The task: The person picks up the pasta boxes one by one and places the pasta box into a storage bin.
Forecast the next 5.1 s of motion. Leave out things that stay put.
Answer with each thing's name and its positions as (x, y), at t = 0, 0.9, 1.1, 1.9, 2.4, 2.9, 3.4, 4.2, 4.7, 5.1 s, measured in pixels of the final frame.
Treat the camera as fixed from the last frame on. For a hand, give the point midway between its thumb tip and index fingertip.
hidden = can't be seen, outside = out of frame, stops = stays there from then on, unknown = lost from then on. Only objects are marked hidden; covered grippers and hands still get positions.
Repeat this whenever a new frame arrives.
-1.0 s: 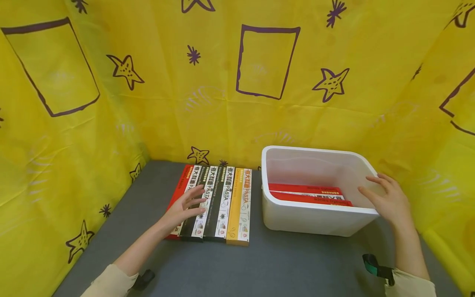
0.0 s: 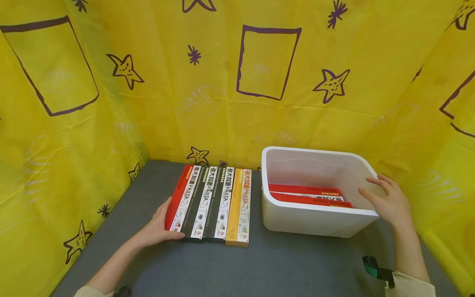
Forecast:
red pasta box: (183, 197) (183, 197) (182, 197) (180, 197) (181, 198) (181, 197) (178, 193) (177, 186) (186, 181) (203, 173)
left hand: (173, 216) (171, 221) (170, 222) (167, 221) (169, 220) (167, 219) (164, 211) (160, 205) (168, 200) (180, 196)

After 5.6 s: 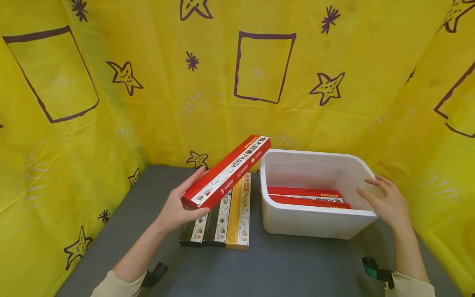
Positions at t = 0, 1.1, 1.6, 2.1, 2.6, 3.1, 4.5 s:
red pasta box: (230, 170) (283, 168) (292, 178) (290, 180) (292, 180) (297, 178) (307, 189)
left hand: (203, 189) (260, 178) (275, 178) (280, 173) (280, 169) (285, 162) (252, 169)

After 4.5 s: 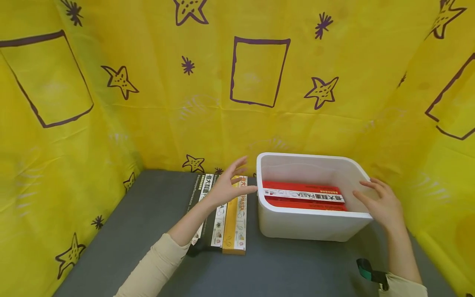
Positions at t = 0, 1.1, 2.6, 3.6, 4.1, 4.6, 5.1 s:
left hand: (248, 172) (199, 211) (187, 232) (186, 230) (185, 222) (182, 218) (181, 216)

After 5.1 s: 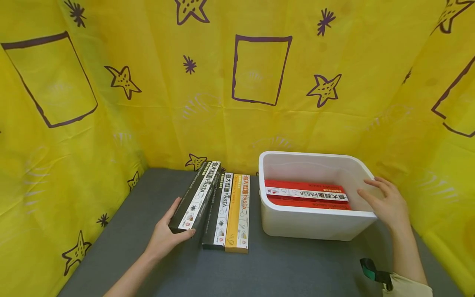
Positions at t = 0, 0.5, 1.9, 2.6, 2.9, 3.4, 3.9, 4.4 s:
black pasta box: (197, 194) (204, 190) (251, 180) (275, 190) (278, 188) (282, 187) (303, 194) (315, 202)
left hand: (183, 214) (187, 212) (222, 195) (243, 187) (248, 179) (254, 177) (273, 179) (269, 179)

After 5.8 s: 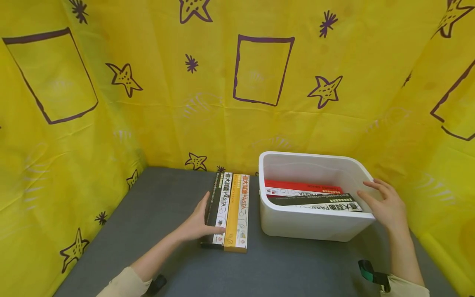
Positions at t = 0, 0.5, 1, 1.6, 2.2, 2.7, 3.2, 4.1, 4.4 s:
black pasta box: (218, 208) (220, 207) (220, 207) (219, 207) (214, 204) (217, 203) (215, 203) (212, 197) (210, 195)
left hand: (213, 210) (212, 223) (212, 227) (211, 227) (200, 224) (203, 226) (201, 224) (198, 215) (195, 213)

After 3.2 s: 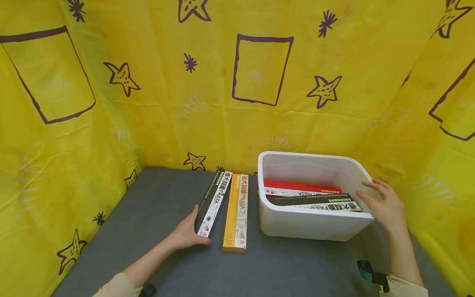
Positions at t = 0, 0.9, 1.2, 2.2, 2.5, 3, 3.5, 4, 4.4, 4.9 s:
black pasta box: (214, 203) (211, 197) (209, 195) (212, 184) (217, 181) (245, 172) (266, 171) (274, 177) (277, 178) (291, 175)
left hand: (200, 224) (196, 215) (194, 214) (188, 206) (190, 203) (214, 187) (238, 175) (250, 171) (260, 170) (265, 162)

